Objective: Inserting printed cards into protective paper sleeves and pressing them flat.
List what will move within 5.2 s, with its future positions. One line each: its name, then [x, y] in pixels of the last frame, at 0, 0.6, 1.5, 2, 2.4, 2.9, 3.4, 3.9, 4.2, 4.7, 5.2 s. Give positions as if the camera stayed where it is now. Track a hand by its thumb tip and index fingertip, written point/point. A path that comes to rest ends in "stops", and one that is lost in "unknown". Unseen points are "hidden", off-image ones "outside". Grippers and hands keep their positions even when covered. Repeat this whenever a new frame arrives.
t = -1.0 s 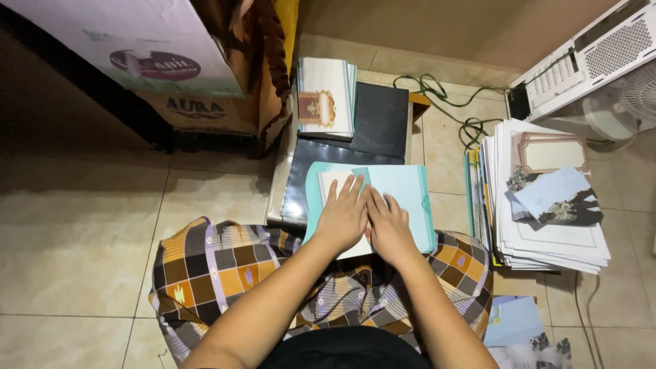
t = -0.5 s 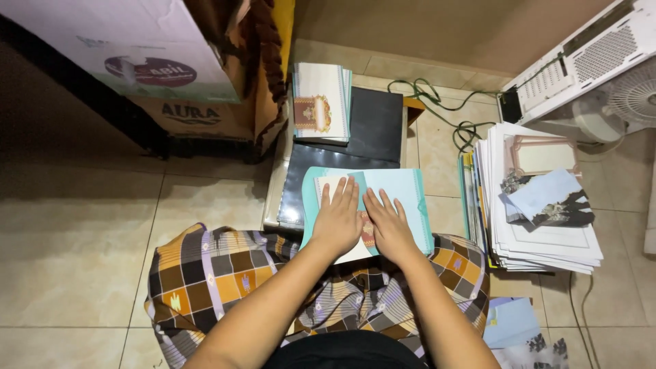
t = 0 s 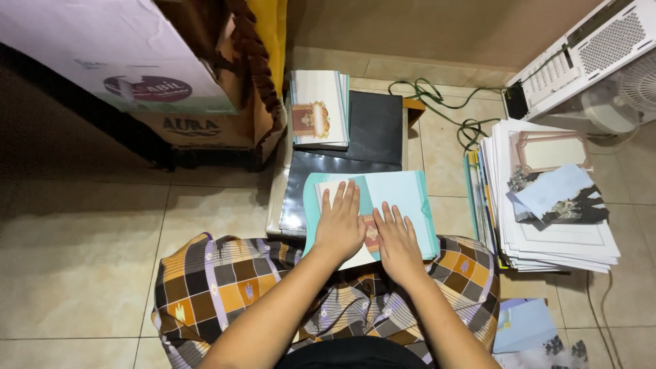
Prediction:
left hand: [360, 218]/[356, 189] [368, 206]/[365, 181] [366, 215]/[363, 189] [368, 215]/[367, 189] [366, 212]/[362, 187] [366, 212]/[364, 187] [370, 216]/[370, 191] [371, 216]/[369, 191] [366, 213]/[363, 189] stops
right hand: [382, 236]/[374, 209] [383, 230]/[375, 209] [385, 219]/[377, 194] [386, 225]/[377, 201] [384, 225]/[377, 203] [380, 207]/[371, 184] [382, 209]/[375, 186] [380, 215]/[373, 193] [383, 222]/[375, 199] [380, 215]/[372, 190] [376, 212]/[370, 190]

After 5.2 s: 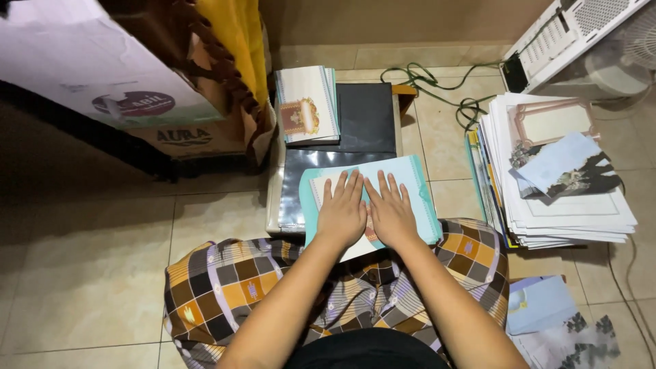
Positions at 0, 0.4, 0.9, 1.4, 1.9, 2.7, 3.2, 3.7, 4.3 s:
left hand: [362, 204]/[361, 178] [357, 215]/[357, 190] [359, 212]/[365, 198] [366, 213]/[372, 205] [357, 207]/[361, 190] [353, 203]/[348, 177] [353, 203]/[345, 178] [358, 213]/[351, 186] [367, 238]/[362, 208]
right hand: [373, 202]/[366, 180] [358, 246]/[368, 218] [394, 233]/[388, 209] [385, 233]/[384, 203] [371, 230]/[366, 214] [379, 227]/[361, 203] [382, 230]/[364, 204] [368, 194]/[352, 171] [385, 242]/[374, 216]

